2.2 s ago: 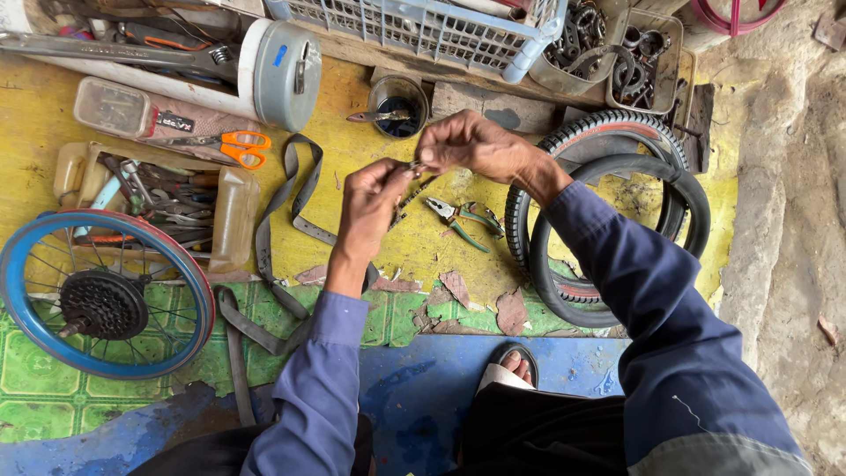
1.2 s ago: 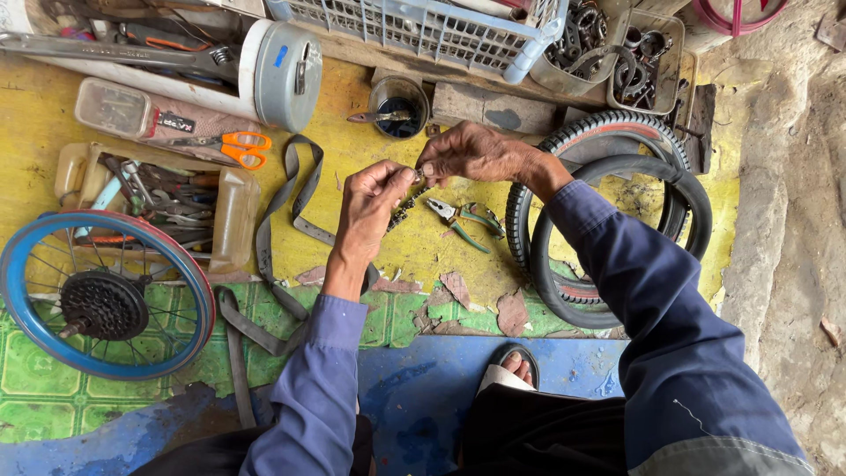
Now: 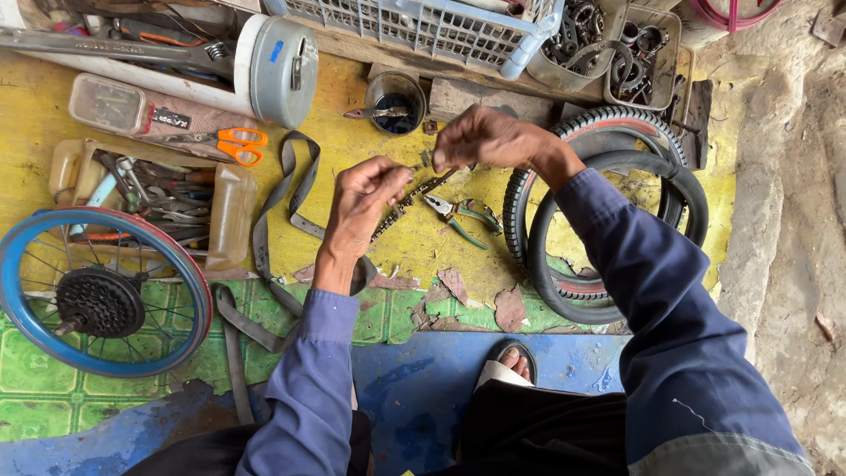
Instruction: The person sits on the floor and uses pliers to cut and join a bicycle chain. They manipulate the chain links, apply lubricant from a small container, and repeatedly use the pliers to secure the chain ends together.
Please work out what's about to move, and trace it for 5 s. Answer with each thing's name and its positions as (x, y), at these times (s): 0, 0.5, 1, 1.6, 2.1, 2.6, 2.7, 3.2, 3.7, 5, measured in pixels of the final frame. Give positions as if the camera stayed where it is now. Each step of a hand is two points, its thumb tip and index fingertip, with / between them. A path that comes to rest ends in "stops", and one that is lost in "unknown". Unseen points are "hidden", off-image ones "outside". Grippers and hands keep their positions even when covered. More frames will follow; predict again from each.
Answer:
right hand: (437, 162)/(434, 171) (437, 165)/(435, 171) (430, 168)/(425, 174) (425, 174)/(432, 175) (435, 167)/(431, 171) (430, 180)/(439, 182) (428, 180)/(428, 184) (460, 133)/(454, 144) (438, 165)/(435, 172) (441, 166)/(436, 174)

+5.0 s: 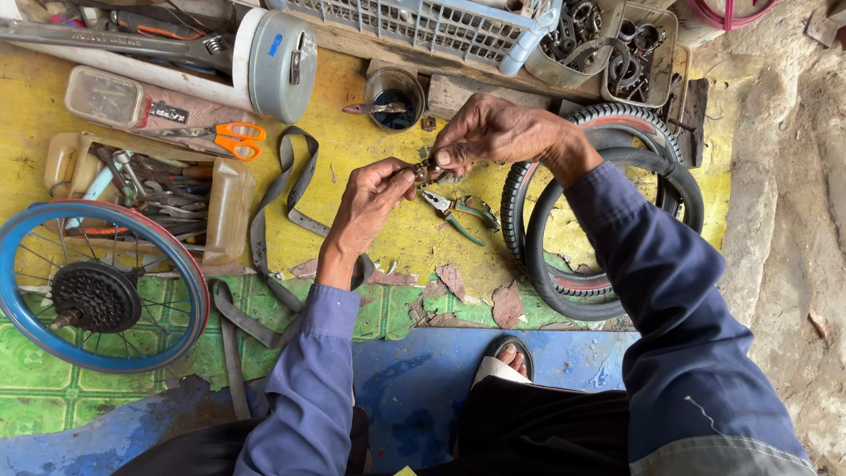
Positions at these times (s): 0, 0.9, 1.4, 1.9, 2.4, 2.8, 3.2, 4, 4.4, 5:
green-handled pliers: (452, 209) (452, 209) (452, 209) (452, 209) (452, 209) (452, 209) (448, 210) (411, 202) (422, 194) (423, 185)
left hand: (411, 174)/(419, 179) (405, 171)/(410, 174) (402, 170)/(407, 172) (413, 170)/(415, 173) (407, 175)/(412, 174) (376, 170)/(382, 173) (383, 171)/(391, 170) (385, 166)/(394, 167) (384, 165)/(388, 171) (395, 174)/(393, 184)
right hand: (442, 160)/(436, 168) (441, 162)/(438, 158) (440, 164)/(434, 157) (434, 166)/(430, 165) (427, 169)/(426, 165) (438, 160)/(447, 154) (458, 224)/(469, 198) (411, 223)/(418, 221) (419, 211)/(423, 217) (418, 203)/(429, 210)

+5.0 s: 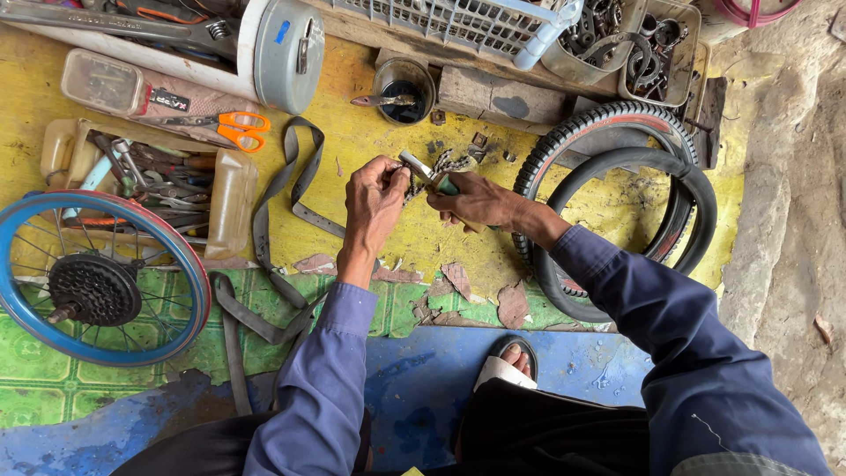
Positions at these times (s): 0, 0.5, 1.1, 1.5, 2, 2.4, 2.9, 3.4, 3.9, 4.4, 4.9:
bicycle chain: (443, 165) (440, 170) (442, 165) (446, 163) (442, 167) (442, 167) (441, 168) (443, 167) (433, 161) (424, 170) (423, 173)
green-handled pliers: (435, 181) (433, 193) (430, 191) (439, 186) (435, 195) (432, 194) (435, 193) (438, 193) (439, 177) (403, 205) (400, 210)
left hand: (405, 169)/(402, 179) (412, 169)/(395, 207) (408, 177)/(406, 205) (414, 175)/(423, 181) (415, 183)/(419, 195) (413, 175)/(417, 190) (414, 176)/(417, 192) (416, 177)/(420, 191) (402, 161)/(419, 177) (324, 139)/(363, 180) (320, 145)/(354, 191)
right hand: (427, 199)/(438, 206) (432, 208)/(438, 210) (444, 197)/(448, 196) (451, 200)/(455, 198) (439, 213)/(444, 208) (442, 210)/(448, 205) (439, 213)/(442, 205) (439, 214)/(447, 212) (439, 202)/(451, 203) (417, 219)/(424, 215) (409, 234)/(419, 227)

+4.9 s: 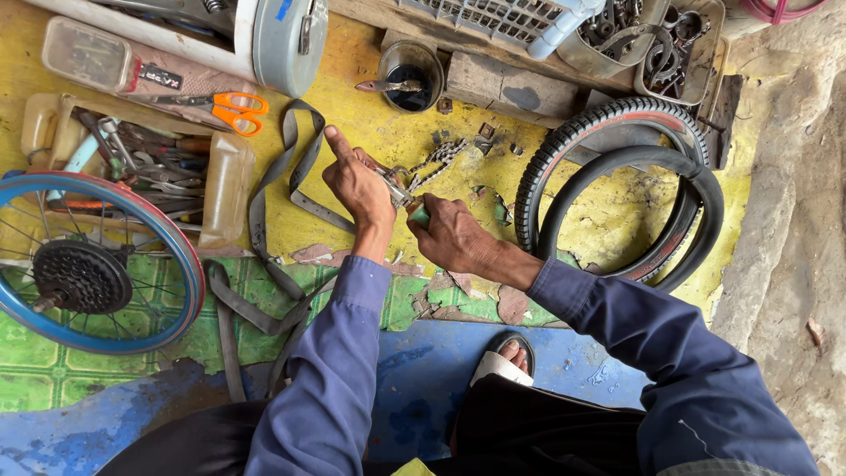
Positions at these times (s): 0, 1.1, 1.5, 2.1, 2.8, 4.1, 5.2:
bicycle chain: (431, 164) (413, 178) (441, 154) (439, 149) (443, 152) (431, 178) (438, 179)
green-handled pliers: (408, 204) (441, 179) (446, 184) (449, 174) (447, 187) (471, 270) (471, 270)
left hand: (325, 130)/(358, 180) (369, 132)/(406, 170) (434, 162)/(405, 191) (418, 162)/(426, 172) (418, 161)/(420, 171) (422, 173)/(423, 183) (431, 184)/(432, 189)
right hand: (414, 226)/(424, 219) (433, 207)/(440, 213) (437, 201)/(443, 202) (454, 191)/(467, 185) (435, 200)/(443, 219) (443, 175)/(431, 174) (447, 182)/(442, 182)

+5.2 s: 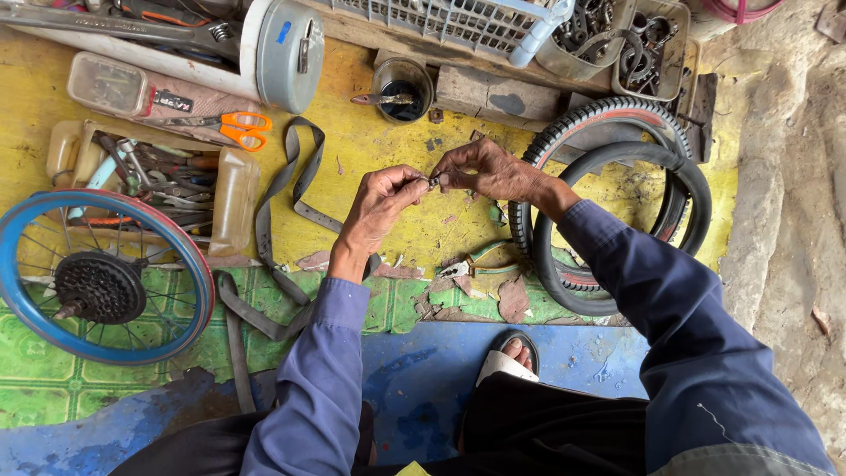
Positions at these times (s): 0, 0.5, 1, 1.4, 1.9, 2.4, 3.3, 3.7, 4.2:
left hand: (427, 185)/(429, 191) (409, 186)/(409, 192) (428, 186)/(426, 193) (418, 188)/(418, 194) (415, 184)/(415, 189) (417, 186)/(423, 189) (415, 185)/(423, 190) (414, 186)/(417, 191) (401, 179)/(408, 182)
right hand: (443, 184)/(438, 184) (432, 189)/(435, 184) (445, 180)/(438, 177) (446, 176)/(442, 173) (432, 184)/(434, 181) (437, 185)/(433, 184) (437, 177)/(430, 176) (434, 177)/(434, 176) (417, 163)/(413, 156)

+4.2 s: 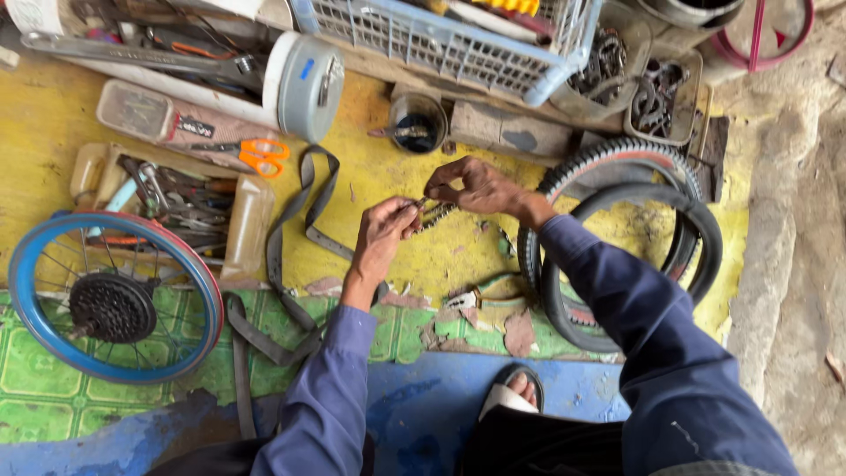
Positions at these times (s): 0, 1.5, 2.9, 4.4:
small red-handled brush: (397, 131) (458, 152) (439, 124) (439, 124)
left hand: (414, 209)/(421, 212) (397, 195)/(414, 201) (432, 212)/(435, 213) (412, 185)/(417, 193)
right hand: (431, 196)/(427, 187) (460, 144)/(461, 148) (454, 207)/(448, 210) (448, 192)/(447, 200)

